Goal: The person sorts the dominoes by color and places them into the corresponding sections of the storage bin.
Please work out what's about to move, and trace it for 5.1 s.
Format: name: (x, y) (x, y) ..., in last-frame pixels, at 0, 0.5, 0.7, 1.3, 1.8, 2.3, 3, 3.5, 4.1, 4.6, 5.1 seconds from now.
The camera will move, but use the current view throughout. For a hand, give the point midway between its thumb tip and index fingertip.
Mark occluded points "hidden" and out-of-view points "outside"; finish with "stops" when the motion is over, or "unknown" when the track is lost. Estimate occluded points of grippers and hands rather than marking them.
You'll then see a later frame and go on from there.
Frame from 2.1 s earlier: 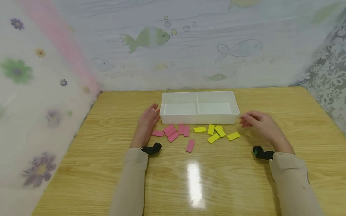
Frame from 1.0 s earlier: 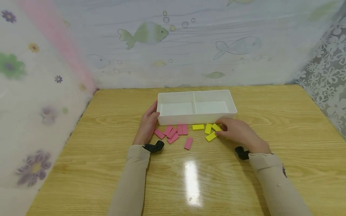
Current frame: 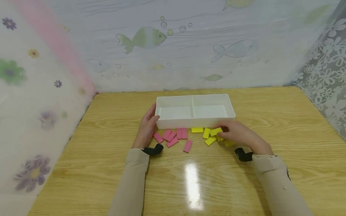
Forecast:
yellow domino: (216, 131) (215, 126) (216, 123) (220, 114) (222, 111) (221, 111) (218, 114) (214, 117) (213, 116) (213, 116) (210, 117)
right hand: (213, 132) (215, 124) (216, 121) (222, 114) (223, 111) (223, 112) (220, 114) (215, 116) stops

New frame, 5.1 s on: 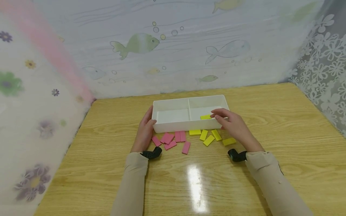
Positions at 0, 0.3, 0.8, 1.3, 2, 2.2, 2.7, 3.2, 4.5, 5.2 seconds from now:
yellow domino: (229, 141) (229, 141) (229, 141) (229, 141) (229, 141) (229, 141) (229, 141) (229, 141) (227, 140) (226, 134)
right hand: (212, 115) (211, 115) (212, 115) (217, 111) (217, 120) (215, 122) (216, 126) (221, 129) (226, 141) (222, 135)

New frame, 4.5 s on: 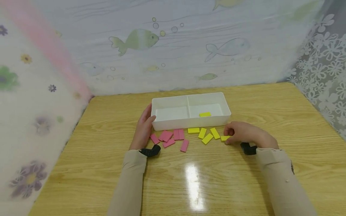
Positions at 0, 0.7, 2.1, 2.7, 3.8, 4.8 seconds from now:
yellow domino: (226, 138) (224, 132) (220, 123) (217, 117) (218, 108) (218, 108)
right hand: (225, 140) (220, 134) (217, 124) (215, 118) (217, 111) (217, 110)

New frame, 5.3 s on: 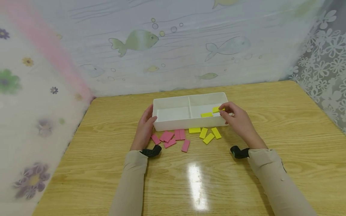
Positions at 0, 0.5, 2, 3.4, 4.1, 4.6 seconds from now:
right hand: (218, 111) (216, 109) (215, 110) (216, 118) (213, 128) (214, 133)

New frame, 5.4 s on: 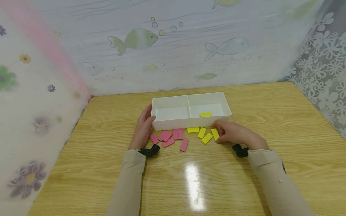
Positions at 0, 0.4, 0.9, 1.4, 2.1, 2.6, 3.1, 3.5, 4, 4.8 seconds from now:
yellow domino: (215, 134) (217, 135) (215, 134) (215, 133) (212, 131) (215, 128) (216, 124) (217, 122) (215, 119) (218, 112)
right hand: (212, 135) (214, 136) (215, 137) (215, 135) (212, 132) (212, 128) (213, 126) (212, 123) (213, 118) (217, 116)

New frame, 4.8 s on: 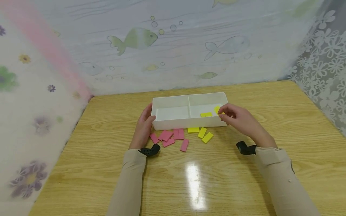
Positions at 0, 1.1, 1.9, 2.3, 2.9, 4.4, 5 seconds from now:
left hand: (153, 109) (152, 109) (152, 109) (153, 109) (153, 109) (153, 109) (149, 102)
right hand: (217, 115) (220, 112) (219, 112) (220, 112) (219, 113) (221, 110) (219, 104)

